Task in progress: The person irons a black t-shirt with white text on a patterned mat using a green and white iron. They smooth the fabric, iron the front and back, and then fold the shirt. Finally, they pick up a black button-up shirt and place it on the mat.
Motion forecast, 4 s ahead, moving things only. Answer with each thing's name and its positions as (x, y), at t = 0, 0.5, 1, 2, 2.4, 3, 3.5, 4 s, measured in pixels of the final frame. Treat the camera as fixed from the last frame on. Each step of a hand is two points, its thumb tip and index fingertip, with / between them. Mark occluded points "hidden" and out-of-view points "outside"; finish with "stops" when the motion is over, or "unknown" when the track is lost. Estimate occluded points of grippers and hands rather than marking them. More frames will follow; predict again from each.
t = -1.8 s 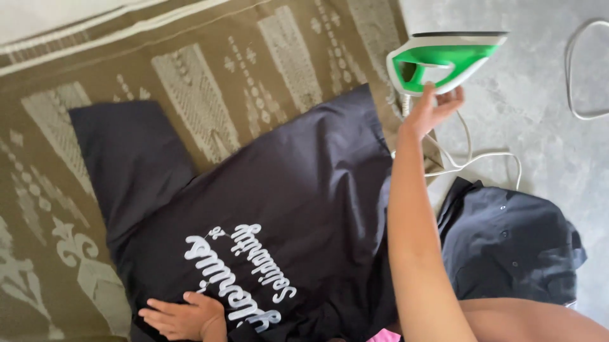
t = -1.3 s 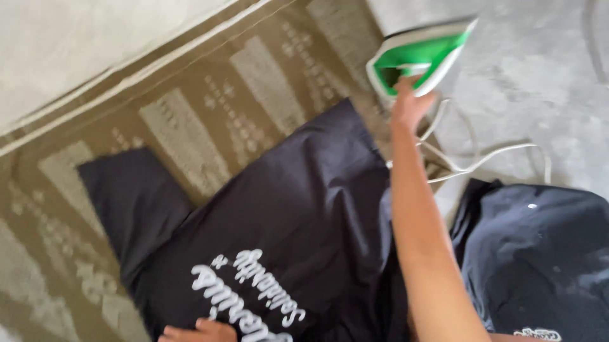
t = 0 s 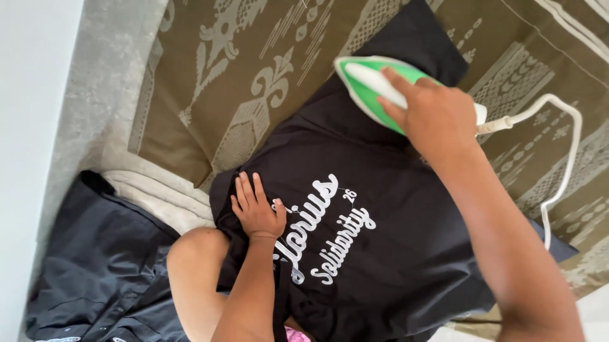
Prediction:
green and white iron: (400, 95) (413, 96) (410, 85) (397, 97) (404, 93) (416, 80) (410, 81) (410, 84)
right hand: (383, 105)/(383, 79) (390, 115)/(387, 84) (389, 90)/(392, 56) (360, 127)/(365, 91) (397, 102)/(378, 79) (383, 112)/(400, 86) (378, 112)/(399, 85) (406, 110)/(391, 82)

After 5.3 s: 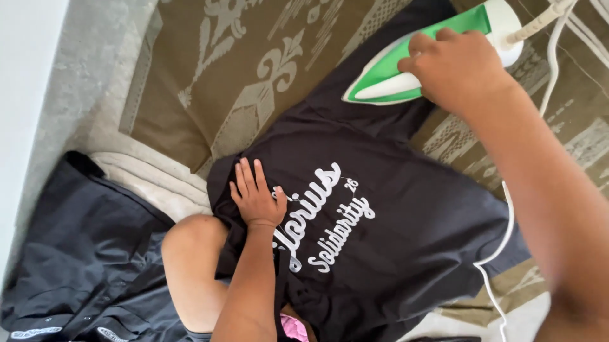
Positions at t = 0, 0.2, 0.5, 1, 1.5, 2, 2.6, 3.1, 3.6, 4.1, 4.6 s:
green and white iron: (433, 57) (415, 80) (408, 76) (445, 57) (519, 68) outside outside outside outside stops
black shirt with white lettering: (371, 217) (371, 217) (371, 217) (371, 217) (371, 217) (371, 217) (371, 217) (371, 217) (371, 217) (371, 217) (352, 252)
left hand: (278, 186)/(257, 162) (279, 187)/(257, 163) (276, 186)/(256, 162) (277, 187)/(256, 164) (280, 188)/(257, 164) (281, 181)/(258, 156) (303, 194)/(282, 170) unknown
right hand: (431, 79)/(403, 75) (414, 94)/(389, 92) (407, 87)/(383, 84) (445, 69)/(421, 67) (511, 103)/(504, 74) outside outside outside outside (393, 304)/(408, 288) outside/(318, 319)

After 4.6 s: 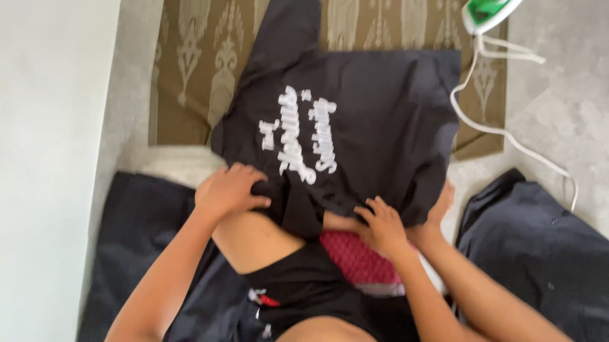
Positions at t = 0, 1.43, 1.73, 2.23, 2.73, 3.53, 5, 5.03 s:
black shirt with white lettering: (338, 133) (392, 144) (370, 193) (341, 136) (369, 115) (349, 125) (362, 144) (357, 144)
left hand: (269, 205)/(262, 181) (190, 240)/(202, 214) (241, 245)/(253, 231) (270, 102)/(268, 103) (288, 41)/(293, 37) (298, 120)/(293, 120) (297, 153)/(295, 134) (299, 142)/(291, 126)
right hand: (362, 241)/(357, 211) outside (544, 191)/(536, 185) (452, 123)/(449, 121) (528, 55)/(511, 49) (419, 105)/(415, 113) (441, 148)/(439, 121) (437, 137)/(435, 115)

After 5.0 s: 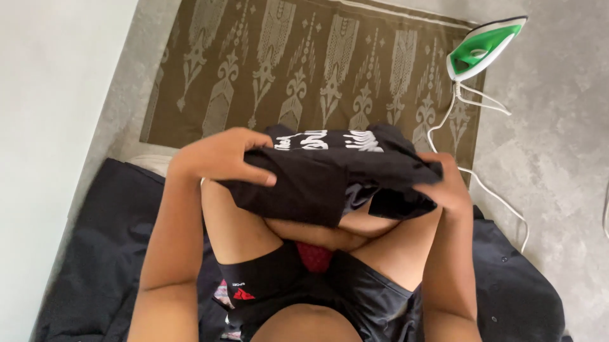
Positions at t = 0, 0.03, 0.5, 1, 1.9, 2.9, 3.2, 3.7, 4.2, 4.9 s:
black shirt with white lettering: (338, 176) (334, 175) (331, 113) (351, 32) (342, 44) (350, 61) (352, 60) (354, 66) (363, 67) (355, 66)
left hand: (273, 182)/(276, 164) (277, 172)/(274, 157) (299, 64)/(290, 62) unknown
right hand: (401, 190)/(404, 167) (400, 181)/(401, 161) (380, 94)/(392, 97) outside (406, 89)/(406, 97) (319, 135)/(323, 136) (312, 122)/(322, 121) (356, 133)/(357, 135) (442, 126)/(429, 134) (467, 133)/(450, 134)

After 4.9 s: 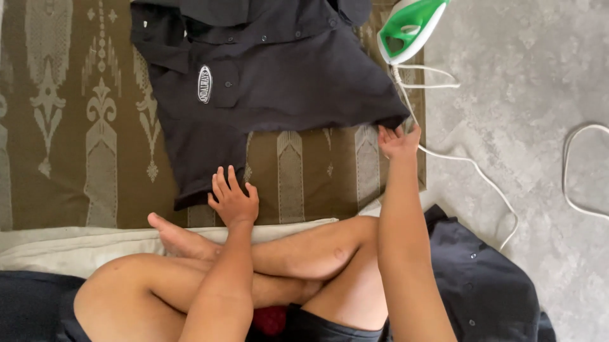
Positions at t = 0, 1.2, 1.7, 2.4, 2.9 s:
black shirt with white lettering: (266, 66) (259, 72) (243, 82) (245, 86) (257, 89)
left hand: (246, 184)/(231, 168) (173, 146)/(158, 149) (138, 155)/(145, 158) (159, 179)/(145, 182) (176, 199)/(148, 204)
right hand: (416, 123)/(399, 125) (235, 172)/(247, 175) (209, 182)/(214, 186) (381, 137)/(389, 138) (385, 131)/(383, 137)

